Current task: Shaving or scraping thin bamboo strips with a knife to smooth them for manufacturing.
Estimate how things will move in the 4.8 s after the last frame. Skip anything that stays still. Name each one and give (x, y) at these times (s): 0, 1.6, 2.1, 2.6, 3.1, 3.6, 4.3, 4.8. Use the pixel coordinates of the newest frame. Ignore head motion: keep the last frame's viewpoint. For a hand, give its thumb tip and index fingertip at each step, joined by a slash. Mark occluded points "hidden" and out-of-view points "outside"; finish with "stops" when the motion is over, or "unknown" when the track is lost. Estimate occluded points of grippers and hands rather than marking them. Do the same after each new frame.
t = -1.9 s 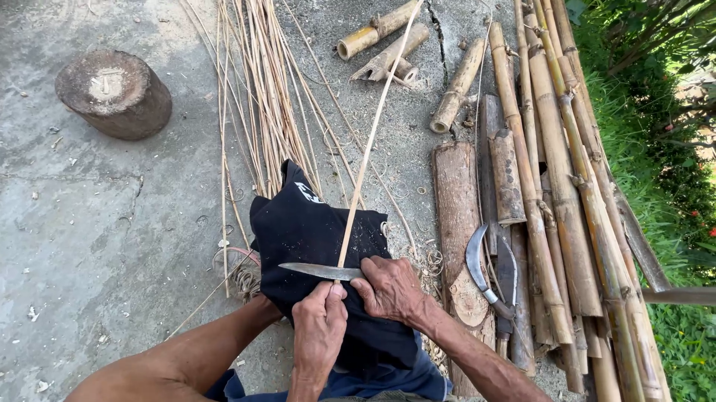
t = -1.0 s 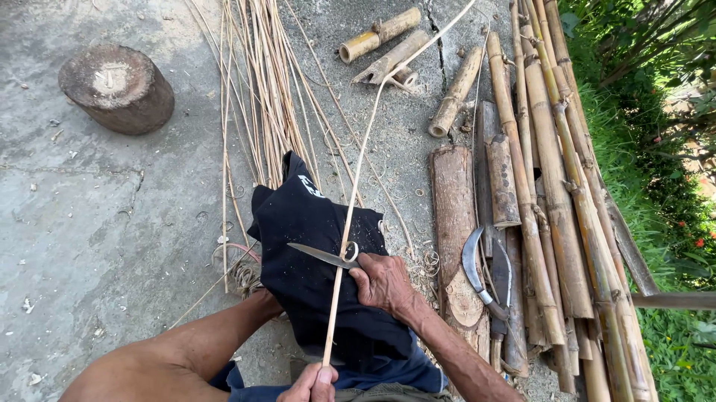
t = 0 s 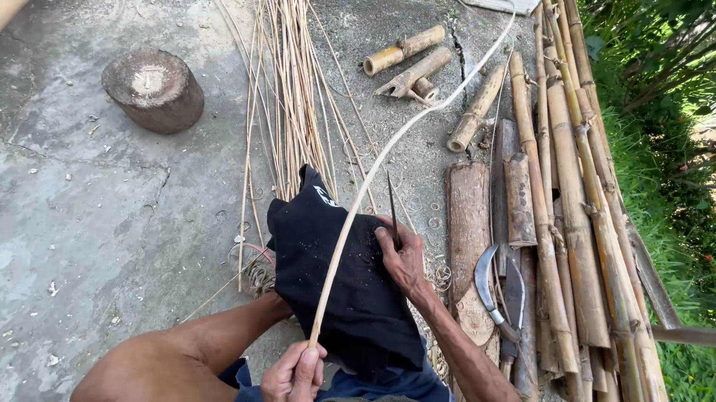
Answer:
knife with dark handle: (395, 223) (348, 246) (364, 231) (403, 223) (404, 236) (392, 233) (344, 246) (346, 250)
long thin bamboo strip: (378, 162) (381, 153) (398, 157) (414, 161) (343, 143) (359, 148) (372, 134) (374, 142)
left hand: (311, 348)/(320, 351) (338, 353)/(344, 354) unknown
right hand: (380, 230)/(378, 218) (360, 258)/(381, 264) (377, 239)/(383, 262) (409, 239)/(391, 248) (410, 246)/(392, 259) (404, 248)/(389, 261) (361, 254)/(383, 254) (361, 256)/(381, 255)

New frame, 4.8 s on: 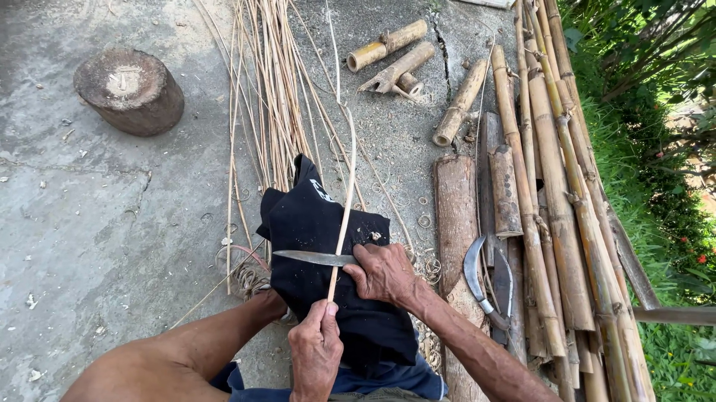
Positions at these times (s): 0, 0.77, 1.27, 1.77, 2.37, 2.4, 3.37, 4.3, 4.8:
knife with dark handle: (330, 259) (334, 248) (340, 223) (397, 214) (339, 242) (339, 240) (331, 255) stops
long thin bamboo strip: (354, 151) (352, 172) hidden hidden (342, 152) (342, 150) (362, 145) (350, 163) (347, 169)
left hand: (333, 303)/(336, 307) (328, 360)/(328, 352) unknown
right hand: (345, 264)/(365, 262) (348, 256)/(365, 260) (353, 239)/(361, 257) (401, 230)/(388, 254) (353, 251)/(368, 260) (353, 250)/(369, 261) (350, 262)/(367, 261) (345, 264)/(361, 264) (346, 260)/(352, 262)

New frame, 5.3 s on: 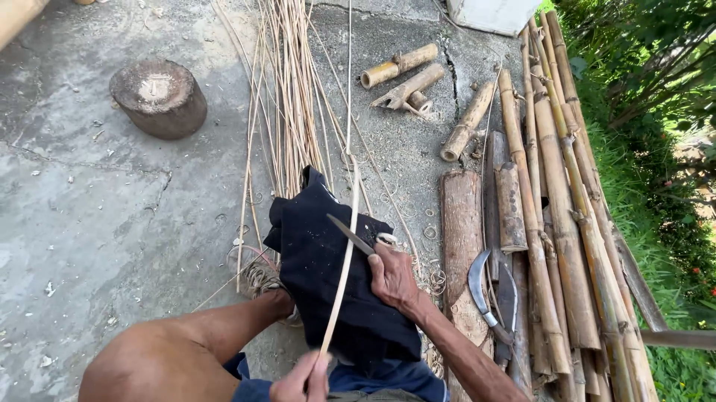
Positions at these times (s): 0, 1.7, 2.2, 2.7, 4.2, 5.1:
knife with dark handle: (359, 242) (347, 244) (365, 219) (400, 223) (340, 246) (373, 224)
long thin bamboo strip: (356, 173) (361, 175) hidden hidden (368, 147) hidden
right hand: (372, 251)/(381, 262) (360, 255)/(375, 263) (376, 231)/(378, 250) (406, 241)/(387, 261) (359, 256)/(375, 259) (386, 233)/(389, 258)

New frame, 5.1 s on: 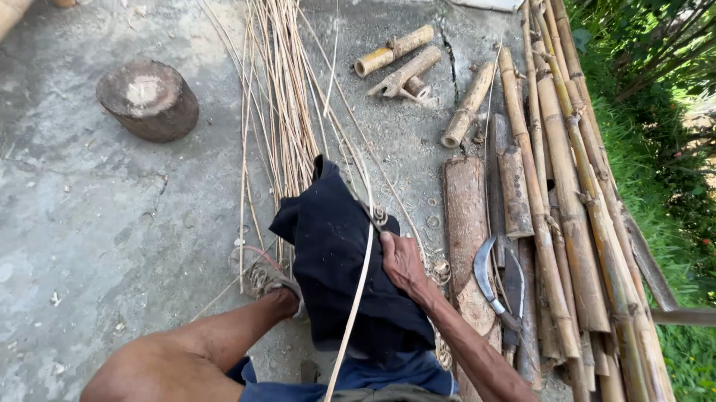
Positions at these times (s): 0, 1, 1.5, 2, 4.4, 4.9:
knife with dark handle: (373, 222) (352, 236) (347, 251) (348, 250) (388, 232) (353, 239)
long thin bamboo strip: hidden (365, 163) (376, 133) (367, 141) (352, 164) (364, 146)
right hand: (385, 231)/(389, 256) (365, 245)/(378, 257) (364, 260)/(381, 263) (363, 257)/(380, 265) (395, 245)/(392, 266) (367, 250)/(380, 263)

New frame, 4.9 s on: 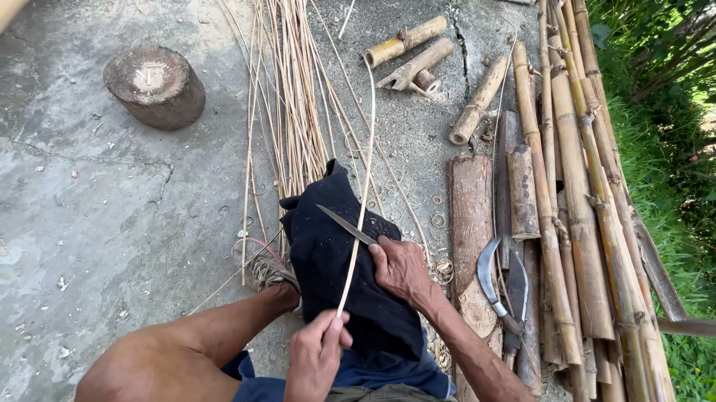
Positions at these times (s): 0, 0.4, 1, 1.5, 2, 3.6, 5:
knife with dark handle: (358, 233) (352, 243) (351, 246) (359, 231) (349, 258) (364, 250) (419, 229)
long thin bamboo strip: (371, 140) (382, 129) (368, 140) (367, 186) (373, 140) (369, 168) hidden
left hand: (337, 319)/(345, 316) (336, 314)/(343, 315) (342, 316)/(349, 320) (334, 357)/(342, 357) (333, 318)/(341, 320) (337, 354)/(345, 344) unknown
right hand: (372, 245)/(385, 258) (367, 253)/(383, 260) (365, 255)/(382, 262) (374, 239)/(382, 255) (367, 264)/(384, 265) (377, 258)/(395, 268) (406, 240)/(398, 246)

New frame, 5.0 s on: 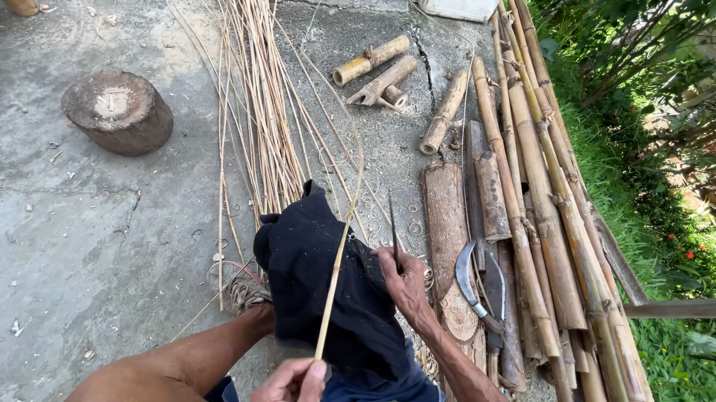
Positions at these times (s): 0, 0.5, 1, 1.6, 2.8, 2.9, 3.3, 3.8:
knife with dark handle: (395, 240) (425, 215) (429, 217) (420, 243) hidden hidden (432, 347) (470, 208)
long thin bamboo strip: hidden (398, 191) (411, 211) (388, 209) (345, 169) (343, 169) (374, 187) (430, 174)
right hand: (383, 251)/(376, 258) (400, 220)/(388, 214) (418, 231)/(412, 231) (409, 253)/(401, 251) (415, 378)/(416, 371) (416, 381)/(416, 373) (420, 353)/(418, 343) (455, 208)/(447, 205)

